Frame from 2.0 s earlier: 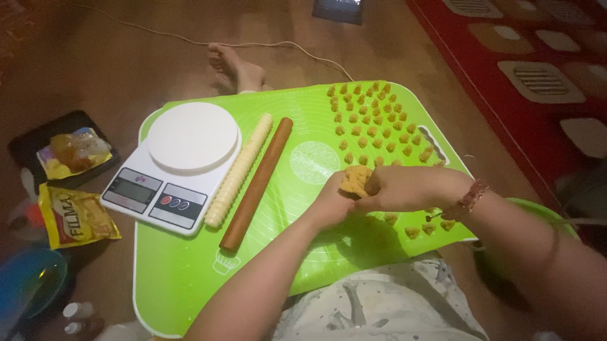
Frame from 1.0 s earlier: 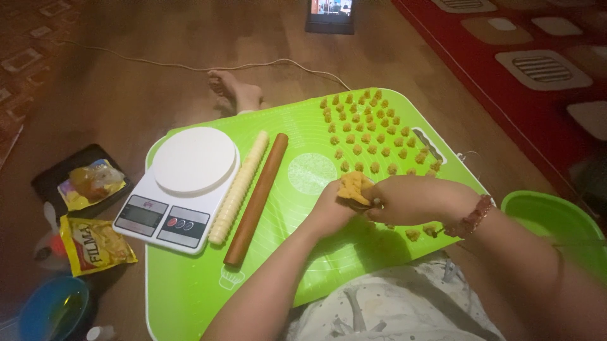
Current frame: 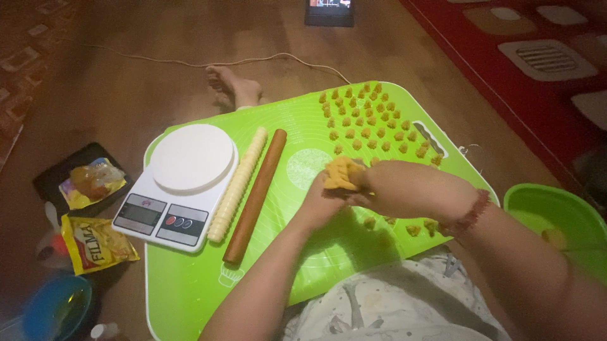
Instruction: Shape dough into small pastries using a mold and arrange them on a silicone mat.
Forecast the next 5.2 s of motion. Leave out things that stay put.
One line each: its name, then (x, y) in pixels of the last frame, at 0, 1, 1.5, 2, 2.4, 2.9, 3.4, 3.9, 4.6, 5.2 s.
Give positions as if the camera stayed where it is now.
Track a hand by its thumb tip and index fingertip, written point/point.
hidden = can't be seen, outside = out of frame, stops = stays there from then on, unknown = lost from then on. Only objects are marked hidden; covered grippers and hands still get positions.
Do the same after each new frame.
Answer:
metal mold filled with yellow dough: (342, 176) (307, 158) (308, 158) (309, 159) (312, 162) (338, 177) (340, 177) (339, 184) (346, 185) (328, 212)
small shaped dough pastry: hidden (350, 213) (348, 202) (338, 198) (349, 204) hidden hidden hidden hidden (359, 177)
left hand: (358, 186)/(352, 171) (339, 165)/(319, 152) (334, 166)/(316, 153) (331, 165)/(316, 154) (335, 170)/(320, 161) (358, 189)/(349, 172) (361, 201)/(360, 179) (356, 204)/(358, 181) (343, 176)/(355, 182) (333, 202)/(344, 207)
right hand: (350, 192)/(357, 198) (360, 200)/(351, 190) (362, 207)/(354, 205) (344, 203)/(341, 201) (351, 216)/(352, 217) (350, 185)/(349, 184) (348, 192)/(362, 184) (353, 188)/(341, 180) (340, 230)/(345, 164) (328, 229)/(313, 180)

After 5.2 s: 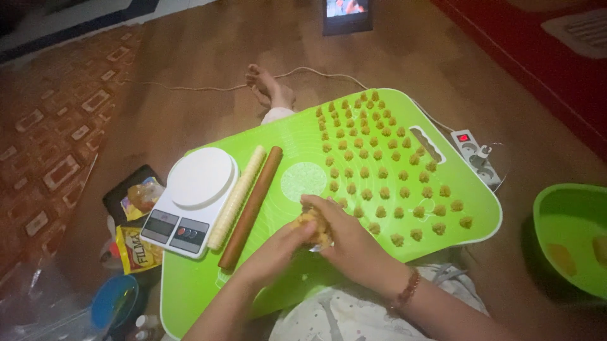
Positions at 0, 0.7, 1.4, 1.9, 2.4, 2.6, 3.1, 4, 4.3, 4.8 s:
metal mold filled with yellow dough: (315, 229) (312, 228) (309, 238) (294, 226) (300, 212) (304, 214) (315, 220) (322, 235) (322, 242) (327, 239)
left hand: (315, 221)/(334, 224) (290, 213)/(324, 212) (304, 221)/(326, 237) (303, 225)/(305, 208) (299, 212)/(282, 232) (284, 192)/(277, 184) (327, 252)/(313, 200) (322, 234)/(321, 229) (327, 242)/(322, 239) (327, 243)/(319, 233)
right hand: (317, 245)/(301, 200) (310, 243)/(313, 181) (303, 243)/(299, 192) (282, 244)/(286, 175) (287, 233)/(293, 206) (293, 235)/(298, 211) (298, 238)/(300, 207) (323, 262)/(317, 218) (327, 256)/(315, 228) (330, 254)/(319, 231)

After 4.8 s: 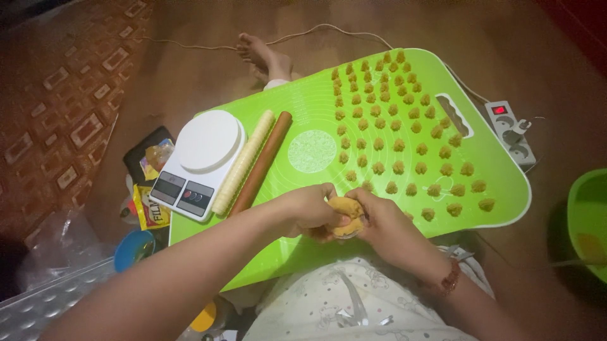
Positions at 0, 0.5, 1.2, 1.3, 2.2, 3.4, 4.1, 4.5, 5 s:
metal mold filled with yellow dough: (347, 217) (345, 221) (343, 221) (343, 222) (343, 217) (346, 182) (351, 184) stops
left hand: (347, 221)/(338, 210) (343, 225)/(340, 215) (332, 226)/(333, 218) (334, 228)/(336, 220) (328, 223)/(333, 216) (341, 186)/(346, 180) (342, 186)/(346, 181) (346, 189)/(352, 181) (353, 192)/(356, 174)
right hand: (349, 234)/(339, 208) (356, 235)/(339, 210) (355, 236)/(340, 213) (353, 236)/(338, 214) (357, 231)/(337, 210) (366, 195)/(344, 171) (364, 198)/(351, 179) stops

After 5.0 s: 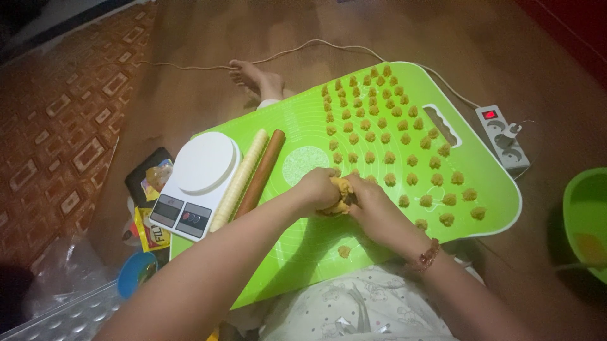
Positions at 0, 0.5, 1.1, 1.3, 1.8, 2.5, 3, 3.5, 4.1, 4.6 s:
metal mold filled with yellow dough: (341, 195) (342, 193) (337, 186) (329, 196) (270, 240) (294, 247) (293, 246) (301, 252) (314, 246) (320, 240)
left hand: (343, 201)/(346, 183) (341, 195)/(344, 181) (324, 192)/(330, 179) (320, 203)/(326, 192) (267, 248)/(278, 231) (298, 256)/(305, 243) (295, 257)/(300, 241) (309, 252)/(306, 229) (303, 216)/(329, 227) (318, 241)/(325, 227)
right hand: (351, 208)/(340, 193) (353, 205)/(342, 193) (351, 206)/(337, 186) (343, 216)/(318, 171) (345, 216)/(339, 221) (350, 221)/(346, 223) (326, 223)/(322, 220) (297, 253)/(282, 242) (321, 242)/(303, 200) (321, 278)/(309, 213)

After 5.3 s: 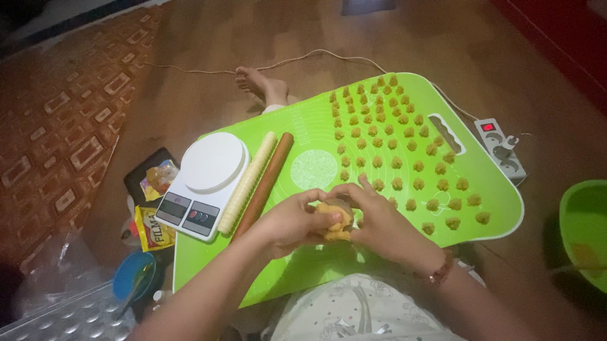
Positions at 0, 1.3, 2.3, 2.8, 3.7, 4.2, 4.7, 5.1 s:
metal mold filled with yellow dough: (335, 219) (338, 215) (337, 218) (340, 220) (342, 219) (342, 218) (340, 214) (326, 187)
left hand: (339, 217)/(336, 207) (349, 215)/(322, 219) (329, 221)/(331, 218) (327, 217)/(329, 210) (332, 218)/(328, 212) (332, 217)/(328, 208) (329, 213)/(325, 203) (317, 193)/(313, 181)
right hand: (337, 236)/(328, 194) (340, 233)/(332, 196) (329, 238)/(330, 205) (327, 233)/(330, 205) (330, 235)/(332, 205) (330, 234)/(331, 205) (327, 231)/(330, 202) (316, 209)/(324, 167)

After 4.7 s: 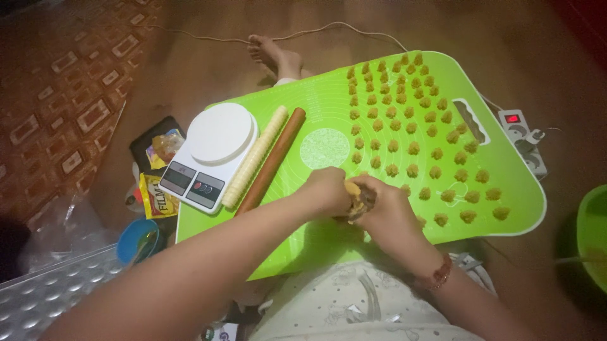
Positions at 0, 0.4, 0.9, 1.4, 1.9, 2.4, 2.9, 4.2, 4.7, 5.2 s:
metal mold filled with yellow dough: (357, 201) (348, 172) (338, 180) (356, 179) (357, 190) (361, 191) (358, 182) (350, 193) (350, 186) (349, 185)
left hand: (344, 198)/(340, 187) (336, 177)/(333, 164) (332, 145)/(342, 172) (354, 167)/(350, 167) (353, 193)/(354, 178) (360, 202)/(365, 186) (367, 175)/(355, 165) (352, 186)/(353, 182) (356, 180)/(359, 165) (356, 185)/(355, 172)
right hand: (342, 217)/(347, 187) (336, 195)/(347, 150) (338, 198)/(335, 156) (354, 196)/(342, 163) (348, 197)/(346, 171) (349, 201)/(350, 171) (358, 197)/(350, 164) (349, 204)/(348, 173) (344, 192)/(342, 163) (347, 192)/(338, 164)

